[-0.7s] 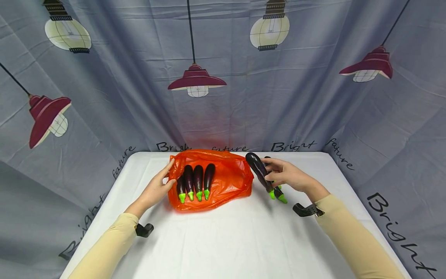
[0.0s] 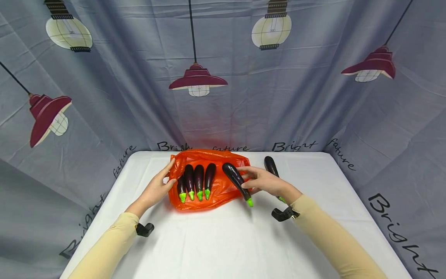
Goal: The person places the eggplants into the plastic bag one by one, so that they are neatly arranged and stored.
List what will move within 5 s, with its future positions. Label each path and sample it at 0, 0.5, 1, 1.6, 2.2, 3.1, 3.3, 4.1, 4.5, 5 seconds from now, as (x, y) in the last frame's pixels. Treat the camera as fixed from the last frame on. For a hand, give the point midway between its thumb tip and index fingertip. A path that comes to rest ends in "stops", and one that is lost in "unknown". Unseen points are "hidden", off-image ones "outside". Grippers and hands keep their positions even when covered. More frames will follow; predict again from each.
dark purple eggplant: (236, 180) (226, 182) (223, 176) (218, 176) stops
right hand: (243, 178) (232, 181) (229, 175) (225, 175) (223, 176) (226, 177) (227, 176) (236, 177) (249, 174) (263, 173)

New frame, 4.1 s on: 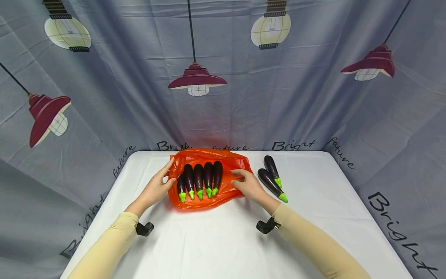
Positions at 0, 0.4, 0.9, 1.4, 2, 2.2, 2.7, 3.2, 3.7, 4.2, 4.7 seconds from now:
right hand: (236, 177) (249, 174) (263, 172) (277, 172) (284, 165) (285, 163) (283, 163) (280, 163) (279, 165) stops

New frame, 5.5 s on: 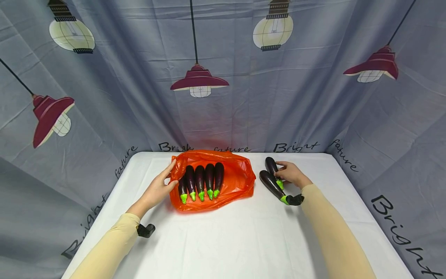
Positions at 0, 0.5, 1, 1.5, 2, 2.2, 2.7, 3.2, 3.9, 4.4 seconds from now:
dark purple eggplant: (272, 170) (278, 166) (281, 157) (278, 154) (269, 154) (265, 154) (256, 157) (241, 169) (230, 181) (228, 177)
right hand: (280, 168) (286, 164) (289, 156) (287, 154) (277, 154) (274, 155) (264, 157) (251, 168) (237, 180) (234, 176)

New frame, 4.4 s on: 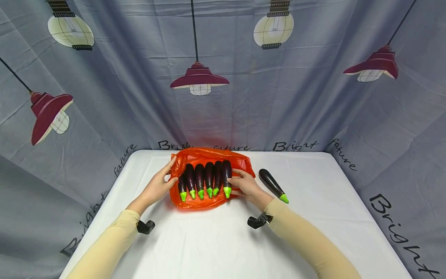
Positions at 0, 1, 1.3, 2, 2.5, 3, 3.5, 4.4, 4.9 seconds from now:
right hand: (233, 174) (234, 174) (233, 173) (235, 172) (234, 172) (234, 172) (237, 171) (260, 166) (269, 167)

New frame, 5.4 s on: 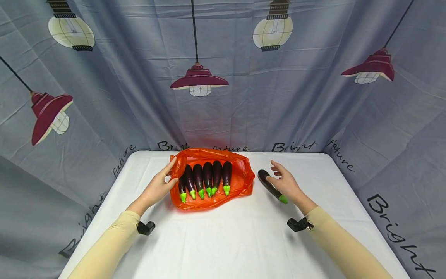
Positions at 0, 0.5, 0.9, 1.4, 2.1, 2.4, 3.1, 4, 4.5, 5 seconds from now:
right hand: (274, 169) (276, 171) (278, 175) (278, 179) stops

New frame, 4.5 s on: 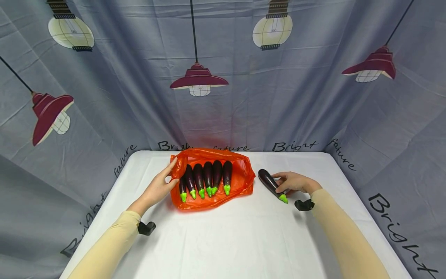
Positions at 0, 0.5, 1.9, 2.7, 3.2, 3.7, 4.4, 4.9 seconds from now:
dark purple eggplant: (270, 184) (270, 182) (260, 177) (239, 178) (235, 176) stops
right hand: (279, 185) (279, 181) (270, 178) (248, 181) (243, 177) (239, 173) (243, 172) (243, 172)

